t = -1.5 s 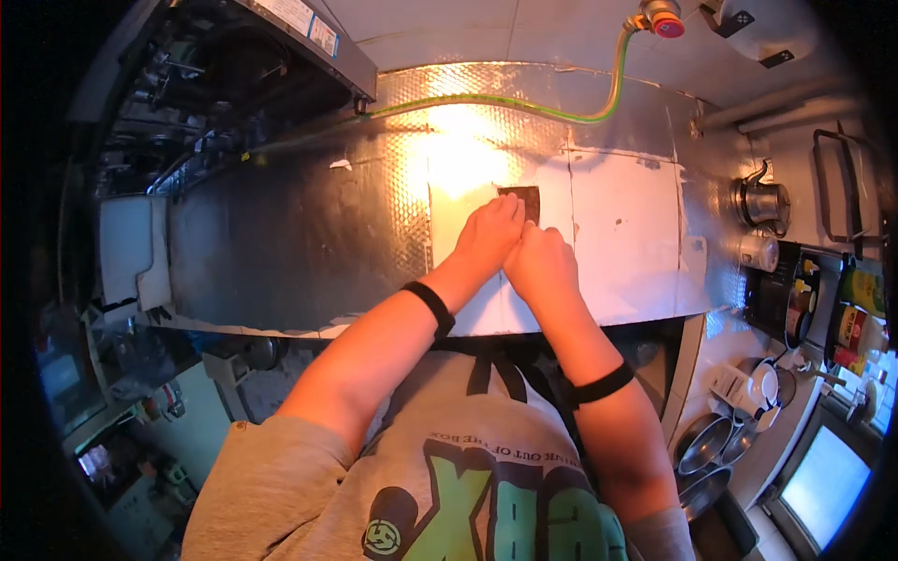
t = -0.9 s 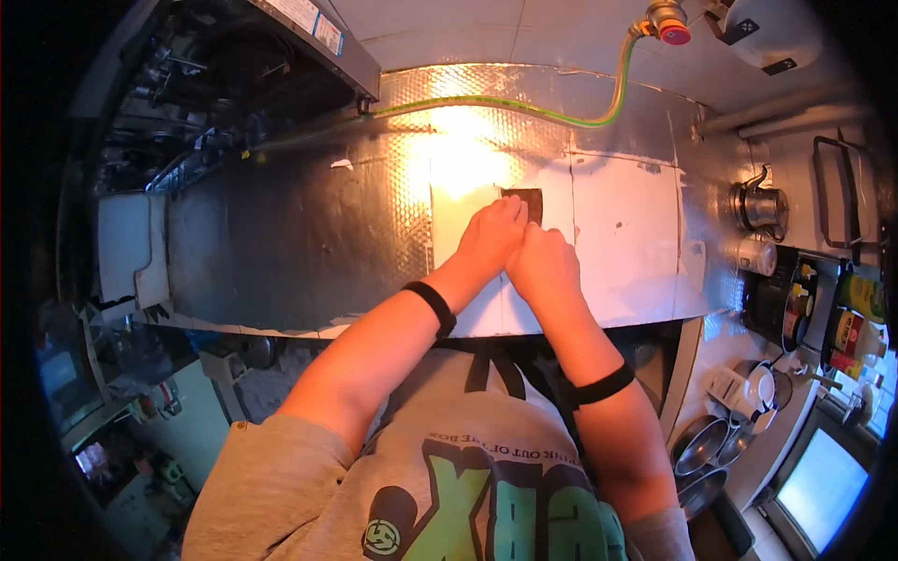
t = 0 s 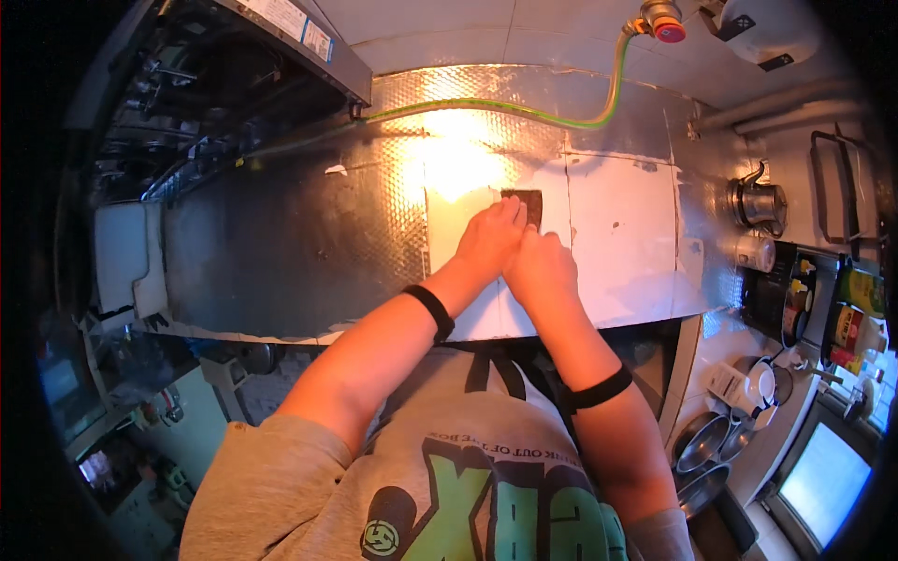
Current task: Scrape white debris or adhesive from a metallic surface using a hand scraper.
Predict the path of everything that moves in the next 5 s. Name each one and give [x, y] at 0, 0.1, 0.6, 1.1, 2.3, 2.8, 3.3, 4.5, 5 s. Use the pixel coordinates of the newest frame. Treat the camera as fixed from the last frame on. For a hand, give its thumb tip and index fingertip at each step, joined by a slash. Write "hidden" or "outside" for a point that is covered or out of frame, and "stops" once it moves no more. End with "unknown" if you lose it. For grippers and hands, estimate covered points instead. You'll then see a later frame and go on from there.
right hand: [521, 250]/[530, 248] [525, 242]/[534, 238] [526, 252]/[536, 245] [526, 252]/[537, 244] [532, 254]/[540, 245] [530, 251]/[540, 241] [529, 239]/[539, 229] [528, 249]/[537, 243] [527, 250]/[540, 239]

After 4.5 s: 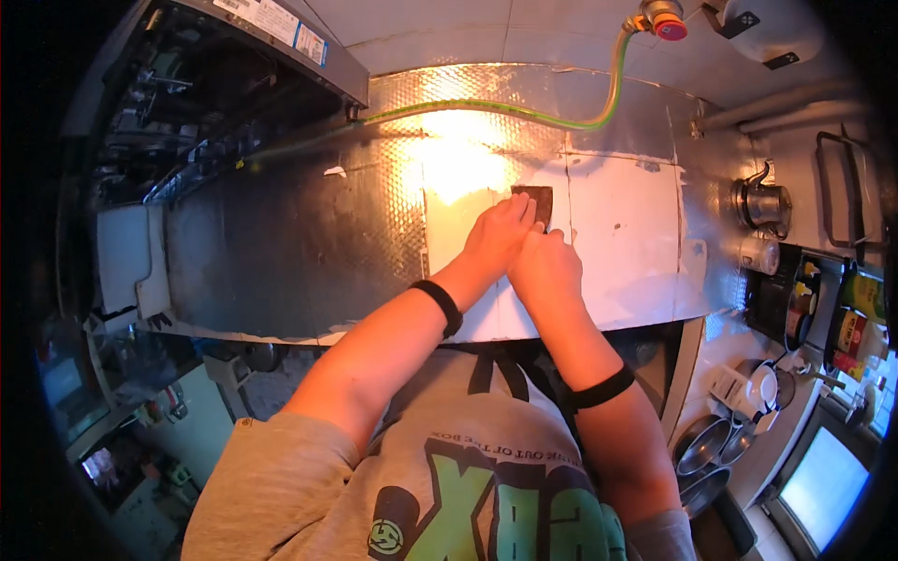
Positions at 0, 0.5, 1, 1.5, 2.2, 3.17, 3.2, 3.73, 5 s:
dark metal hand scraper: [542, 206] [546, 212] [548, 212] [552, 202] [554, 205] [553, 206] [553, 205] [559, 209] [560, 198]
left hand: [530, 234]/[531, 218] [532, 232]/[533, 217] [532, 233]/[533, 222] [539, 228]/[539, 213] [542, 225]/[540, 215] [541, 224]/[540, 217] [541, 228]/[540, 221] [547, 223]/[547, 209] [548, 220]/[547, 210]
right hand: [525, 250]/[535, 244] [525, 252]/[538, 240] [533, 248]/[543, 238] [535, 246]/[546, 235] [535, 238]/[546, 227] [538, 239]/[549, 231] [539, 244]/[549, 235] [541, 242]/[552, 230] [541, 235]/[551, 230]

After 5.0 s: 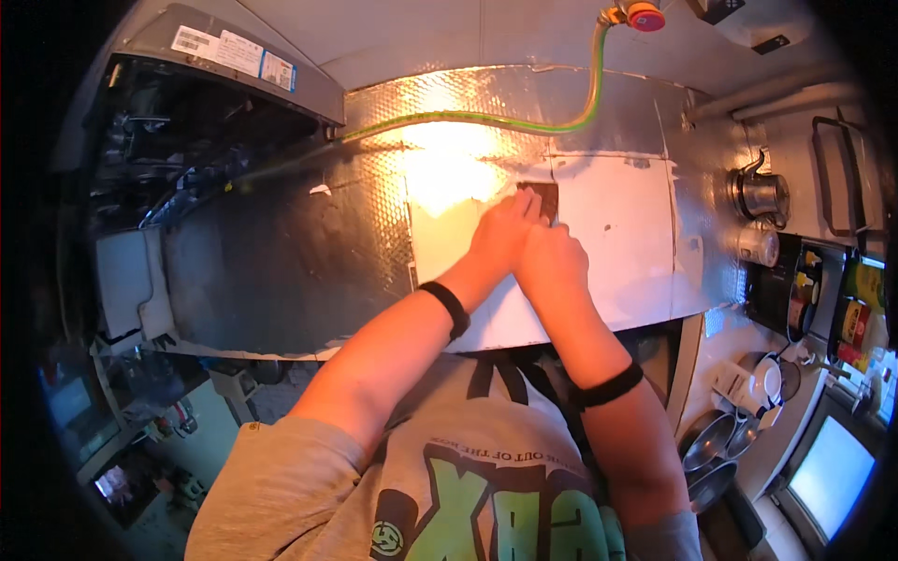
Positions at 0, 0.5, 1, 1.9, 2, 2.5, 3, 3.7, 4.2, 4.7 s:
dark metal hand scraper: [547, 203] [547, 208] [548, 195] [546, 192] [548, 186] [550, 216] [523, 212] [517, 218] [518, 206] [520, 216]
left hand: [537, 227]/[536, 216] [535, 227]/[538, 212] [537, 222]/[538, 203] [538, 212]/[538, 203] [536, 211]/[537, 203] [534, 235]/[539, 213] [470, 230]/[477, 214] [509, 241]/[511, 217] [518, 226]/[516, 205] [517, 236]/[516, 215]
right hand: [529, 243]/[539, 237] [529, 244]/[542, 232] [530, 241]/[543, 228] [531, 237]/[542, 230] [530, 227]/[542, 222] [552, 260]/[557, 236] [534, 249]/[533, 223] [529, 258]/[528, 234] [524, 245]/[527, 238] [530, 252]/[530, 252]

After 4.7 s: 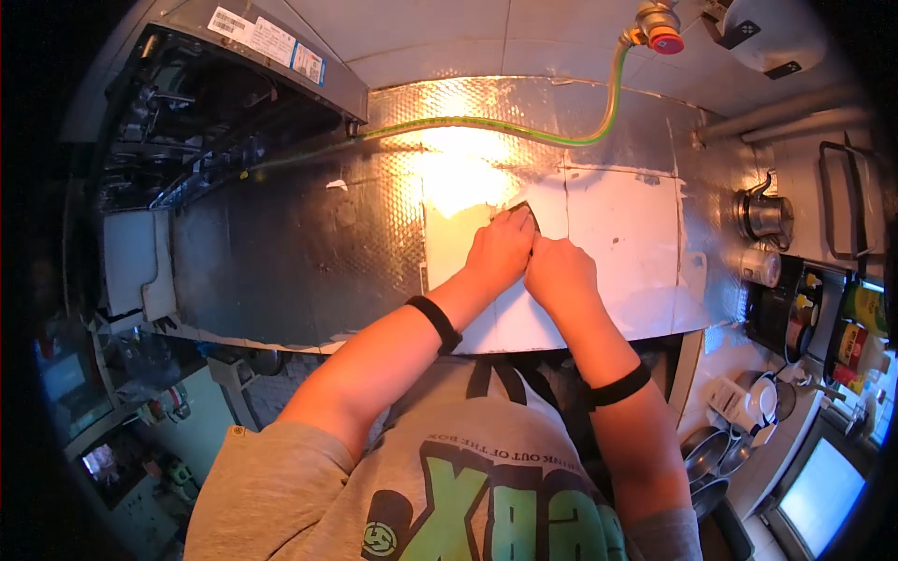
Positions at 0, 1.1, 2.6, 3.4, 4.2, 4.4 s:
dark metal hand scraper: [532, 222] [529, 204] [530, 224] [534, 227] [538, 218] [539, 220]
left hand: [527, 241]/[527, 220] [525, 217]/[523, 206] [517, 244]/[514, 221] [520, 251]/[518, 240] [527, 244]/[527, 233] [528, 244]/[526, 231]
right hand: [539, 258]/[539, 258] [535, 242]/[536, 237] [527, 262]/[526, 247] [526, 260]/[528, 255] stops

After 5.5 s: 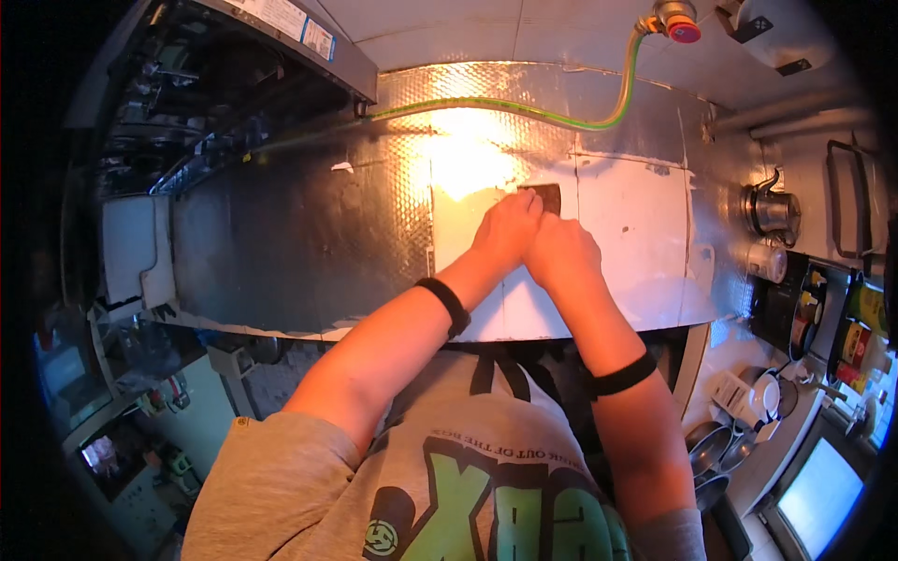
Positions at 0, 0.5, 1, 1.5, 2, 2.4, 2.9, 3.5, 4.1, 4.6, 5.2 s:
dark metal hand scraper: [549, 202] [551, 198] [552, 207] [554, 208] [551, 194] [555, 201] [559, 194] stops

